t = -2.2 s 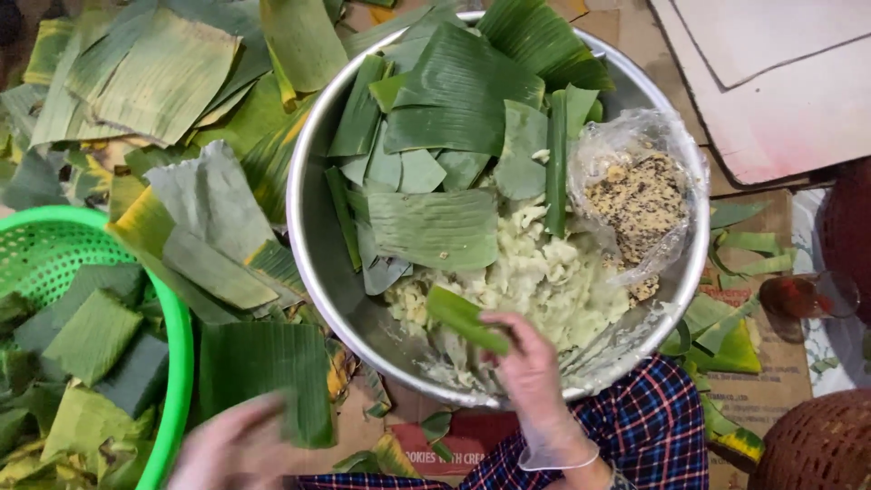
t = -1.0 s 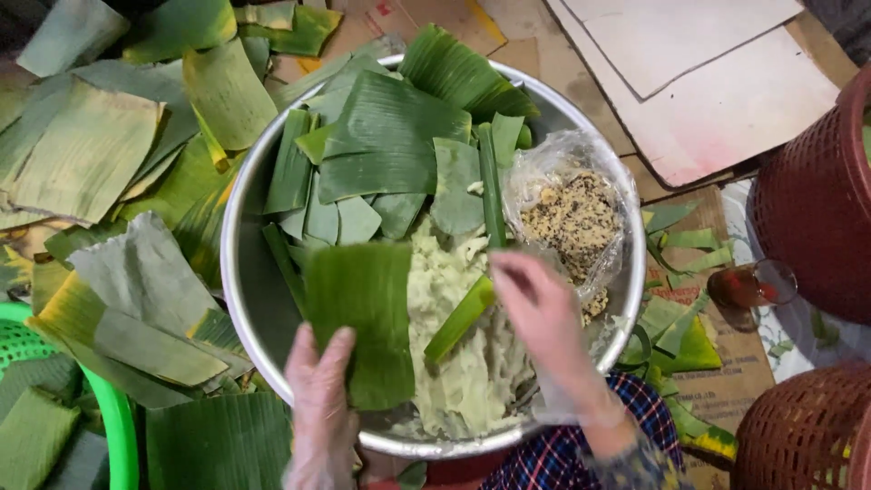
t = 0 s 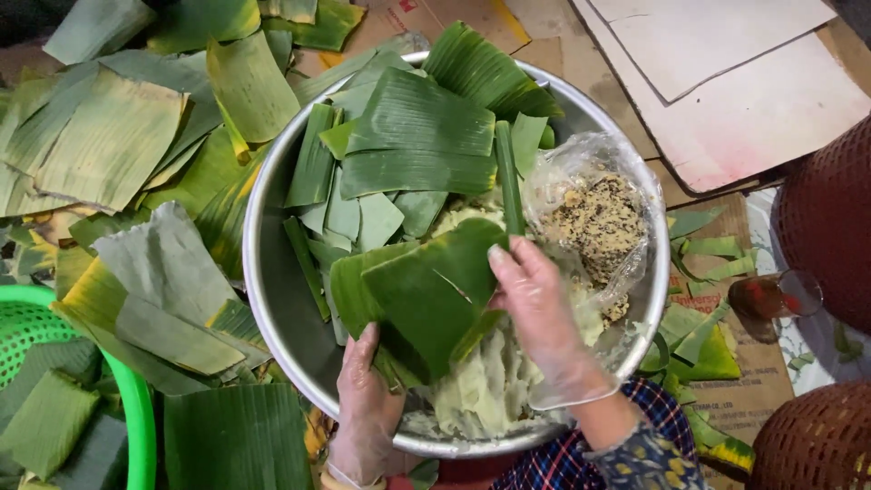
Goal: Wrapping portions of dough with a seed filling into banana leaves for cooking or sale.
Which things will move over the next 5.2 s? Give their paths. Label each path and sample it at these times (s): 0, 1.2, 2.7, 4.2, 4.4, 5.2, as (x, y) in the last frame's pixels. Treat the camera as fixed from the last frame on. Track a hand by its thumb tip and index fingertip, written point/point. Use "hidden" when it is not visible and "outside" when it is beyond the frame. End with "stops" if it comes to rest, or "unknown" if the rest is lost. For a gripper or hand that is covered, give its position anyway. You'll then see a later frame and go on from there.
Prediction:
rolled banana leaf strip: (475, 333) (476, 328) (498, 199) hidden hidden hidden
rectangular banana leaf piece: (365, 302) (342, 316) (320, 315) (429, 278) stops
dark green banana leaf piece with pale underside: (435, 290) (382, 304) (350, 278) (457, 242) stops
portion of pale dough: hidden hidden hidden hidden (495, 408) (412, 347)
left hand: (374, 331)/(376, 314) (376, 322)/(366, 318) (351, 327)/(328, 315) (367, 364)/(350, 332) (406, 348)/(403, 322) (403, 357)/(407, 339)
right hand: (493, 255)/(477, 240) (481, 315)/(470, 294) (469, 343)/(471, 340) (469, 412)/(474, 402) (475, 405)/(478, 410) (483, 413)/(484, 417)

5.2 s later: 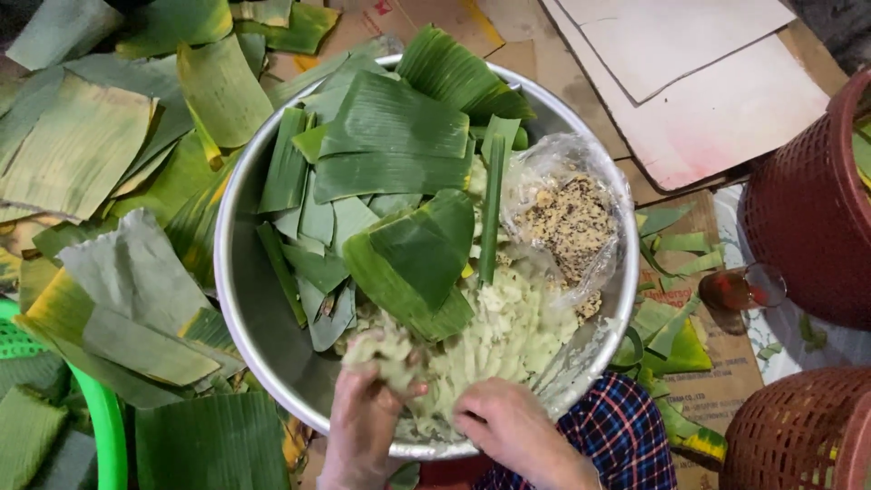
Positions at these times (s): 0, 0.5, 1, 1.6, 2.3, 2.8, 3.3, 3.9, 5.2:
portion of pale dough: (382, 357) (382, 374) (415, 395) (404, 388) (400, 386) (410, 389) (412, 385) (429, 389) (422, 393)
pinch of seed filling: hidden hidden hidden hidden (557, 222) (558, 225) (419, 370) (437, 386) hidden
left hand: (373, 367)/(379, 348) (387, 381)/(375, 329) (424, 385)/(425, 345) (418, 384)/(416, 341) (413, 374)/(412, 344) (425, 387)/(413, 341) (371, 363)/(409, 335) (410, 393)/(422, 339) (383, 386)/(401, 348)
right hand: (457, 419)/(458, 422) (472, 435)/(469, 441) (423, 383)/(412, 372) (514, 380)/(504, 368) (565, 243)/(565, 236) (541, 247)/(564, 240) (422, 380)/(400, 355) (434, 407)/(430, 364) (430, 422)/(440, 340)

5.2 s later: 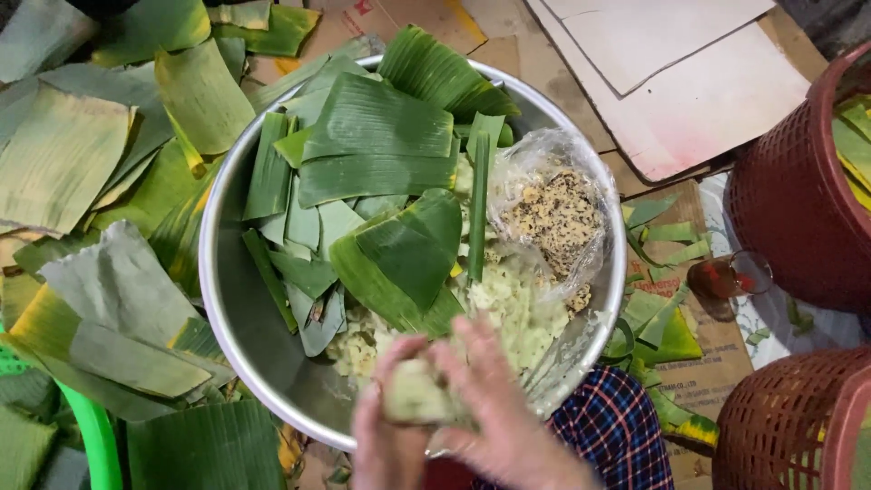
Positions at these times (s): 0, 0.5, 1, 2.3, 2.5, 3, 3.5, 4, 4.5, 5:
rectangular banana leaf piece: (386, 286) (389, 286) (405, 289) (420, 385) (426, 377) (389, 367) (395, 409) (379, 403) (373, 423) (382, 445)
dark green banana leaf piece with pale underside: (414, 248) (407, 258) (415, 282) (429, 378) (436, 361) (402, 356) hidden hidden hidden hidden
portion of pale dough: (418, 392) (428, 272) hidden (394, 391) (404, 379) (381, 369) hidden hidden hidden hidden
left hand: (379, 386)/(396, 347) (341, 326)/(337, 296) (350, 318)/(386, 302) (368, 355)/(403, 343) (379, 357)/(399, 328) (369, 353)/(386, 337) (368, 365)/(375, 344) (361, 368)/(364, 351) (343, 386)/(358, 382) (352, 426)/(390, 433)
right hand: (427, 422)/(435, 338) (429, 274)/(414, 239) (383, 353)/(363, 310) (445, 364)/(431, 296) (451, 336)/(444, 318) (379, 401)/(395, 334) (370, 399)/(363, 381) (390, 451)/(381, 399) (408, 467)/(411, 422) (392, 478)/(385, 420)

